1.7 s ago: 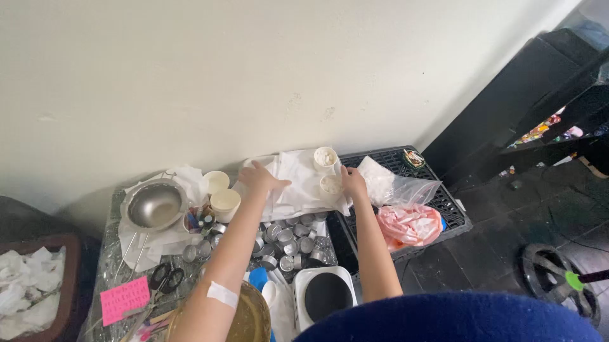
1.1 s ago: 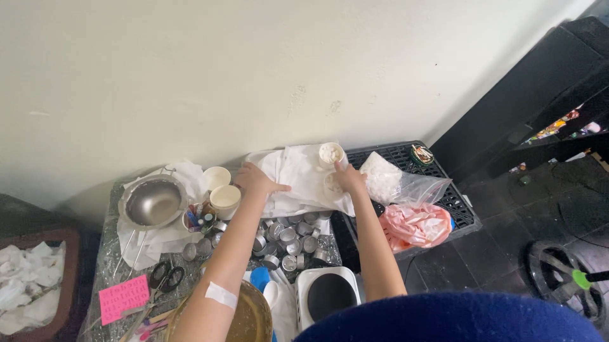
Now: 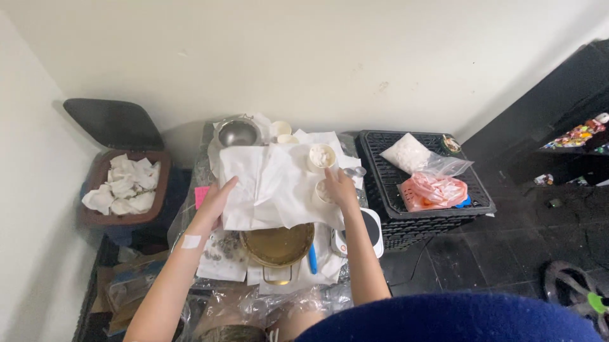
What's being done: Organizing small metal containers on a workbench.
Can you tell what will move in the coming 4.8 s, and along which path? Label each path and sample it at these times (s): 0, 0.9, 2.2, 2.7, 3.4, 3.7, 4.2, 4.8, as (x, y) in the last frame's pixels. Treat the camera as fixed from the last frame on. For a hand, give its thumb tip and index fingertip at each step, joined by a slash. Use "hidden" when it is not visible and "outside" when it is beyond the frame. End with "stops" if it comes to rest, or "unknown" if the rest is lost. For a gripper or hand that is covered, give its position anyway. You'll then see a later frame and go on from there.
tray lined with white paper: (278, 186) (207, 215) (172, 222) (229, 230) (238, 242) (244, 249) (224, 240) (192, 261)
gold two-handled pan: (277, 239) (269, 253) (331, 207) (322, 134) (323, 150) stops
blue spatula: (312, 256) (312, 256) (312, 256) (312, 256) (312, 256) (312, 256) (312, 256) (299, 243)
white plastic spoon: (303, 241) (303, 241) (303, 241) (303, 241) (303, 241) (303, 241) (303, 241) (314, 230)
left hand: (236, 180)/(224, 172) (151, 237)/(151, 225) (108, 246)/(113, 237) (167, 231)/(171, 225) (180, 239)/(188, 235) (189, 236)/(196, 236) (163, 241)/(172, 233) (123, 274)/(137, 266)
right hand: (327, 170)/(336, 174) (298, 249)/(304, 248) (363, 210)/(361, 213) (346, 140)/(350, 140) (345, 137)/(347, 137) (343, 143)/(348, 140) (333, 213)/(331, 209) (309, 262)/(304, 245)

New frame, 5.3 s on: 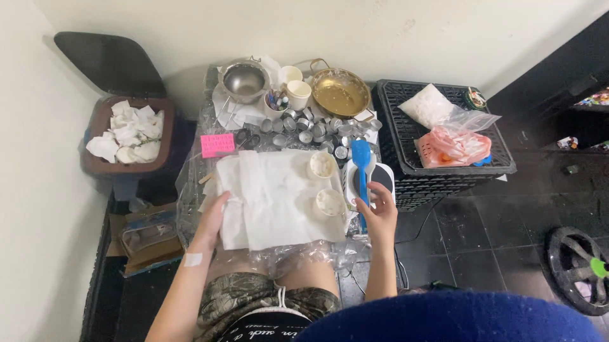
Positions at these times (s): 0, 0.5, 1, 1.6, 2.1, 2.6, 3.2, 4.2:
tray lined with white paper: (278, 199) (277, 199) (184, 186) (173, 171) (175, 174) (166, 176) (161, 172) (176, 189)
blue spatula: (363, 181) (335, 185) (307, 174) (263, 131) (264, 129) (259, 135) (280, 159) (284, 148)
left hand: (226, 194)/(235, 193) (227, 192)/(233, 190) (117, 205)/(128, 200) (105, 202)/(118, 194) (108, 201)/(120, 194) (97, 207)/(112, 198) (90, 207)/(102, 201) (104, 217)/(116, 212)
right hand: (356, 201)/(367, 185) (334, 209)/(343, 196) (313, 201)/(323, 178) (260, 172)/(257, 158) (263, 145)/(249, 137) (254, 170)/(249, 158) (268, 154)/(267, 147) (275, 135)/(269, 128)

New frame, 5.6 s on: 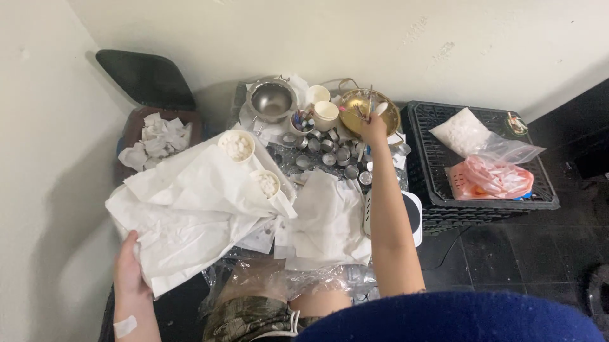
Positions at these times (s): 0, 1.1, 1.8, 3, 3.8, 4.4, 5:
tray lined with white paper: (200, 209) (291, 217) (299, 205) (298, 210) (297, 219) (300, 219) (303, 221)
white plastic spoon: (379, 111) (365, 128) stops
paper towel with metal wick tabs: (260, 235) hidden hidden (220, 224) (203, 229) (199, 214) (259, 162)
left hand: (133, 232)/(145, 229) (235, 214)/(242, 207) (230, 199)/(248, 191) (204, 218)/(197, 213) (184, 224)/(182, 219) (173, 209)/(174, 204) (236, 157)/(236, 155)
right hand: (361, 119)/(365, 115) (358, 204)/(372, 185) (296, 238)/(285, 220) (294, 245)/(281, 225) (306, 262)/(285, 240) (301, 267)/(283, 241) (286, 264)/(270, 240)

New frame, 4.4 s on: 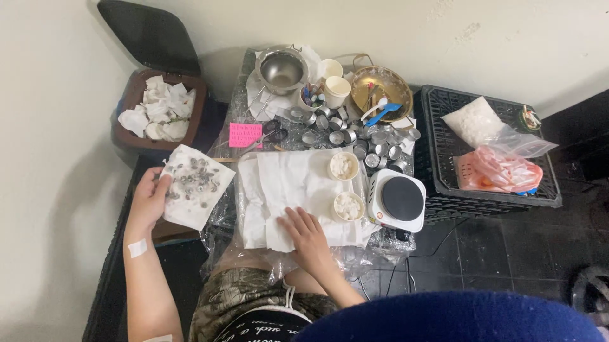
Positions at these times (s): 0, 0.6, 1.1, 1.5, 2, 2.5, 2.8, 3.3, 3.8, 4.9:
tray lined with white paper: (300, 199) (303, 202) (303, 202) (303, 202) (303, 202) (303, 202) (303, 202) (303, 202) (294, 209) (304, 214)
paper towel with metal wick tabs: (195, 185) (261, 136) (280, 136) (269, 124) (267, 122) (253, 122) (253, 119) (264, 130) stops
left hand: (168, 177)/(170, 173) (237, 129)/(238, 127) (259, 126)/(254, 124) (244, 114)/(238, 112) (249, 118)/(235, 111) (281, 107)/(281, 108) (285, 104)/(285, 102) (324, 167)/(325, 151) (313, 237)/(306, 197) (319, 223)/(308, 189)
right hand: (296, 247)/(280, 220) (281, 242)/(267, 218) (277, 243)/(266, 218) (276, 246)/(265, 218) (276, 244)/(265, 217) (267, 250)/(263, 216) (264, 260)/(264, 218) (322, 227)/(331, 204) (320, 228)/(346, 201) (314, 147)/(310, 142)

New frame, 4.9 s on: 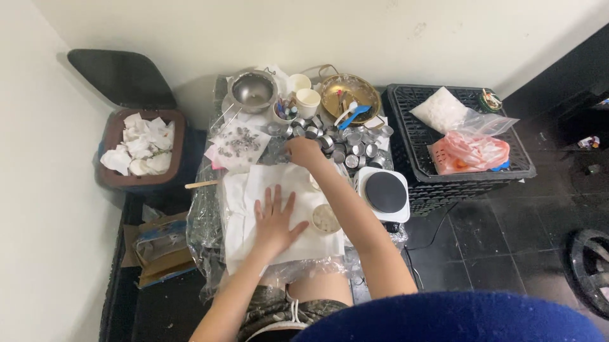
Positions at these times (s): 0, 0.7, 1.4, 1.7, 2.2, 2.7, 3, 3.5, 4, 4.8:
small metal tealight cup: (287, 152) (278, 170) (256, 186) (254, 187) (253, 183) (253, 183) (253, 183) (253, 183) (253, 183) (245, 185)
small metal tealight cup: hidden hidden hidden (288, 125) (268, 181) (270, 182) (270, 182) (270, 182) (270, 182) (260, 178)
small metal tealight cup: hidden hidden hidden hidden hidden (298, 127) (302, 130) (285, 183) (278, 180) (273, 177)
left hand: (307, 224)/(292, 193) (281, 216)/(266, 191) (260, 196)/(253, 180) (264, 203)/(251, 178) (265, 211)/(249, 184) (282, 235)/(276, 222) (283, 237)/(277, 222) (289, 216)/(280, 197) (280, 210)/(272, 198) (289, 207)/(276, 179)
right hand: (291, 155)/(287, 150) (280, 175)/(282, 172) (286, 148)/(283, 145) (292, 136)/(292, 135) (276, 190)/(279, 183) (299, 141)/(295, 131) (300, 142)/(297, 127) (288, 187)/(285, 185) (279, 190)/(278, 184) (306, 136)/(305, 129)

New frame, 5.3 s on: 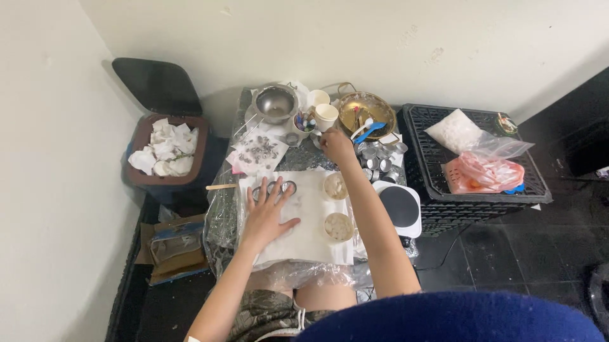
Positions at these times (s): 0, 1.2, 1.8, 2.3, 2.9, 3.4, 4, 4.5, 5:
small metal tealight cup: (318, 140) (300, 189) (288, 204) (294, 202) (291, 199) stops
small metal tealight cup: hidden (297, 156) (297, 156) (295, 156) (293, 152) (296, 215) (284, 217) stops
left hand: (299, 221)/(290, 185) (275, 219)/(274, 215) (277, 223)/(271, 204) (303, 226)/(292, 195) (302, 226)/(294, 202) (296, 226)/(285, 199) (272, 227)/(272, 219) (276, 227)/(273, 215) (292, 243)/(290, 233)
right hand: (322, 148)/(322, 145) (301, 198)/(302, 195) (290, 216)/(281, 202) (299, 165)/(294, 155) (298, 148)/(292, 145) (298, 211)/(295, 206) (289, 227)/(286, 223) (328, 181)/(327, 174) (340, 154)/(339, 153)

